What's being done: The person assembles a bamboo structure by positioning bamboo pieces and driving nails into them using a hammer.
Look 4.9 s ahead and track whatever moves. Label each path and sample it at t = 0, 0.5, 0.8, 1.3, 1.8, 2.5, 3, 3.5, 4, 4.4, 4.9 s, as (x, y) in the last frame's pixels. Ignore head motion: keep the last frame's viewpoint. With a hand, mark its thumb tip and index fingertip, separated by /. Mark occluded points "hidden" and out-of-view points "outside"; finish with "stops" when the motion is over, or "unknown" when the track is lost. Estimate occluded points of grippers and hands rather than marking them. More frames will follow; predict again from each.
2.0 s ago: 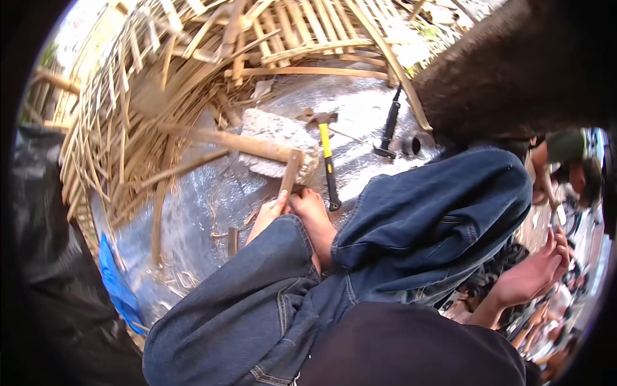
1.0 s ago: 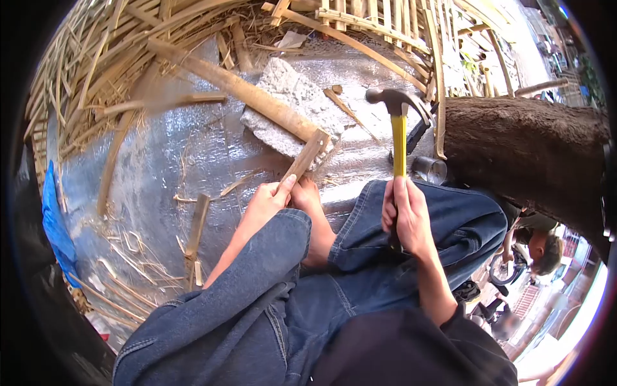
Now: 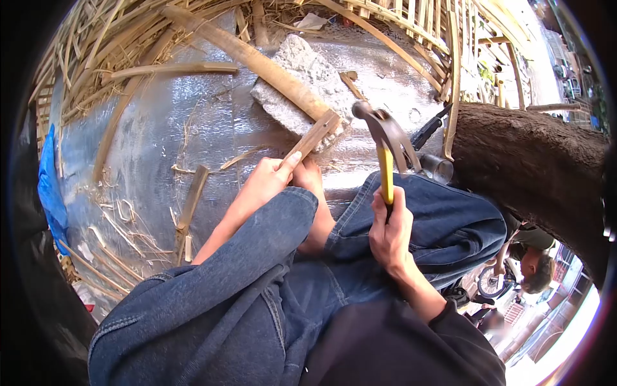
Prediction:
yellow-handled claw hammer: (387, 169) (367, 157) (351, 172) (346, 177) (347, 182) (343, 95) (336, 83) (338, 87) (343, 86) (351, 84) (352, 84)
narrow bamboo strip: (306, 145) (304, 145) (318, 131) (314, 135) (314, 133) (310, 147) (289, 170) (291, 168) (298, 162) (309, 153) (306, 158)
small metal nail: hidden hidden hidden hidden hidden hidden hidden hidden hidden (306, 138) (323, 133)
left hand: (296, 155)/(284, 185) (298, 153)/(283, 184) (293, 153)/(283, 182) (298, 150)/(296, 171) (296, 157)/(296, 178) (300, 160)/(293, 188) (254, 175)/(254, 166) (254, 193)/(255, 178) (247, 191)/(251, 183) (294, 135)/(298, 128) (314, 134)/(316, 127)
right hand: (372, 197)/(375, 193) (386, 188)/(387, 174) (384, 195)/(377, 171) (377, 195)/(369, 162) (380, 204)/(367, 166) (340, 130)/(355, 135) (326, 121)/(347, 127) stops

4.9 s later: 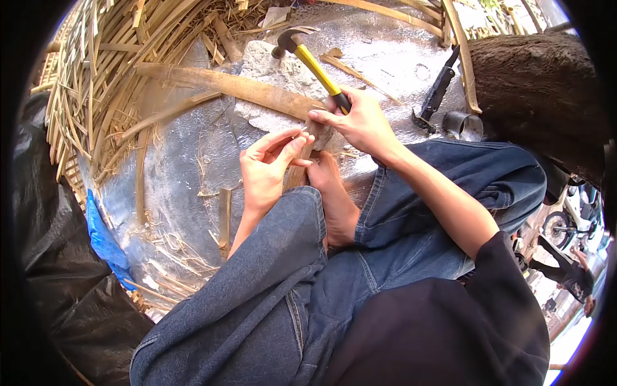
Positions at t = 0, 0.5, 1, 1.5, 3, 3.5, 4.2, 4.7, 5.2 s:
yellow-handled claw hammer: (317, 69) (313, 68) (310, 66) (306, 74) (320, 78) (325, 81) (322, 73) (334, 67) (344, 64)
narrow bamboo strip: (300, 162) (300, 156) (300, 145) (224, 182) (278, 154) (285, 145) (289, 133) (283, 131) (244, 160)
wide bamboo slat: (231, 85) (231, 85) (231, 85) (231, 85) (220, 75) (256, 40) (263, 41) stops
small metal nail: (306, 133) (256, 141) hidden hidden hidden hidden hidden hidden (302, 103)
left hand: (295, 138)/(298, 128) (251, 150)/(248, 137) (207, 213)/(204, 206) (180, 193)/(179, 186) (205, 77)/(207, 77) (231, 26)/(229, 25) (241, 126)/(239, 121) (239, 117)/(233, 107) (298, 106)/(296, 98)
right hand: (313, 117)/(339, 113) (316, 111)/(332, 101) (319, 102)/(332, 97) (317, 105)/(328, 94) (318, 113)/(339, 110) (323, 109)/(342, 110) (318, 105)/(337, 109) (319, 103)/(336, 112) (315, 102)/(343, 108)

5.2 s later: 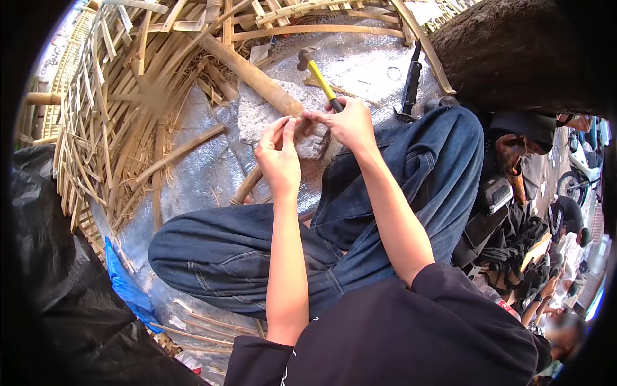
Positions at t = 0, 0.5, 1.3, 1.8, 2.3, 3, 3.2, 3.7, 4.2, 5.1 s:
yellow-handled claw hammer: (322, 81) (327, 81) (335, 82) (336, 76) (339, 136) (332, 141) stops
right hand: (305, 117)/(330, 119) (307, 116)/(330, 115) (307, 117)/(335, 115) (313, 109)/(337, 110) (352, 164)/(361, 165) (348, 163)/(361, 168) stops

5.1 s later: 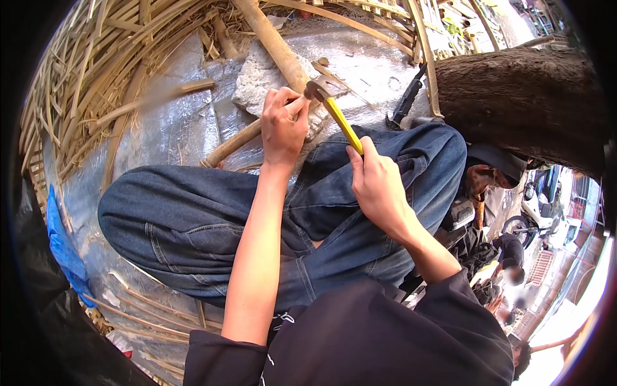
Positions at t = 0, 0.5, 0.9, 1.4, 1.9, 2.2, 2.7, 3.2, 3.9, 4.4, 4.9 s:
yellow-handled claw hammer: (342, 123) (344, 122) (339, 121) (342, 118) (342, 120) (351, 116) (336, 115) (318, 134) (350, 117) (344, 124) (333, 129)
narrow bamboo strip: (243, 138) (237, 142) (263, 123) (273, 116) (274, 116) (278, 113) (278, 112) (294, 102) (288, 107) (280, 113) (277, 115)
left hand: (308, 100)/(307, 98) (300, 104)/(290, 95) (285, 104)/(266, 110) (291, 108)/(249, 129) (286, 111)/(255, 124) (285, 108)/(251, 128) (252, 124)/(283, 103) (258, 123)/(264, 121) (282, 108)/(250, 127) (283, 109)/(252, 124) (269, 113)/(263, 116)
right hand: (351, 152)/(362, 158) (353, 151)/(361, 159) (349, 149)/(359, 155) (355, 146)/(365, 152) (357, 147)/(368, 149) (363, 147)/(374, 149) (356, 143)/(365, 140) (346, 164)/(350, 149) (361, 147)/(375, 149) (359, 149)/(371, 151) (354, 151)/(367, 150)

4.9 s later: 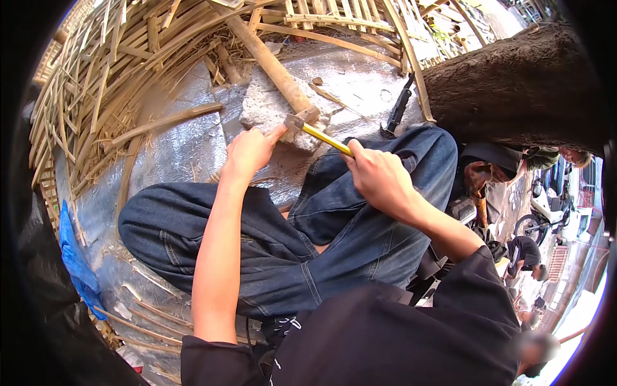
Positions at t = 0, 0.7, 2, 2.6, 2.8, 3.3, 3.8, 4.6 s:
yellow-handled claw hammer: (327, 139) (340, 126) (346, 133) (363, 109) (354, 116) (370, 122) (329, 141) (335, 134)
narrow bamboo strip: (280, 132) (288, 126) (289, 127) (292, 126) (291, 126) (290, 128) (281, 132) (287, 130)
left hand: (272, 131)/(267, 134) (278, 127)/(266, 135) (277, 132)/(272, 130) (265, 138)/(279, 125) (265, 134)/(268, 125) (266, 137)/(275, 124) (262, 139)/(281, 124) (263, 142)/(280, 128)
right hand: (347, 156)/(359, 155) (354, 148)/(363, 153) (359, 156)/(369, 159) (364, 146)/(374, 149) (360, 145)/(370, 151) (361, 150)/(371, 154) (349, 161)/(358, 158) (348, 160)/(359, 160)

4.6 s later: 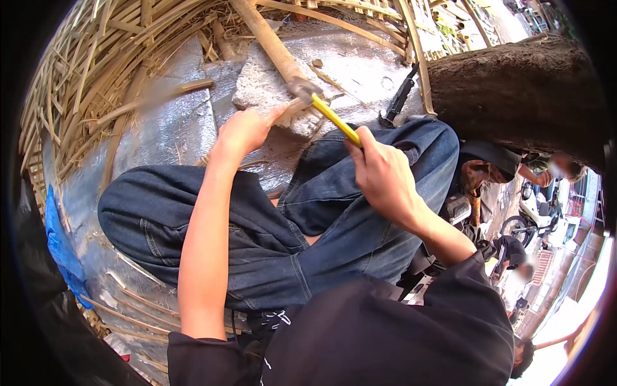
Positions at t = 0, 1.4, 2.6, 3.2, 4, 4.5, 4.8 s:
yellow-handled claw hammer: (335, 119) (359, 106) (330, 127) (339, 128) (323, 125) (318, 130) (333, 101)
narrow bamboo strip: (281, 112) (284, 113) (277, 117) (280, 117) (271, 118) (296, 104) (287, 111)
left hand: (254, 123)/(274, 109) (282, 113)/(253, 142) (281, 114)/(253, 135) (281, 112)/(252, 137) (274, 116)/(250, 132) (278, 117)/(255, 136) (279, 115)/(251, 145)
right hand: (348, 148)/(360, 148) (365, 137)/(372, 145) (345, 151)/(355, 154) (354, 152)/(365, 154) (343, 154)/(354, 153) (345, 156)/(354, 151) (354, 133)/(364, 131)

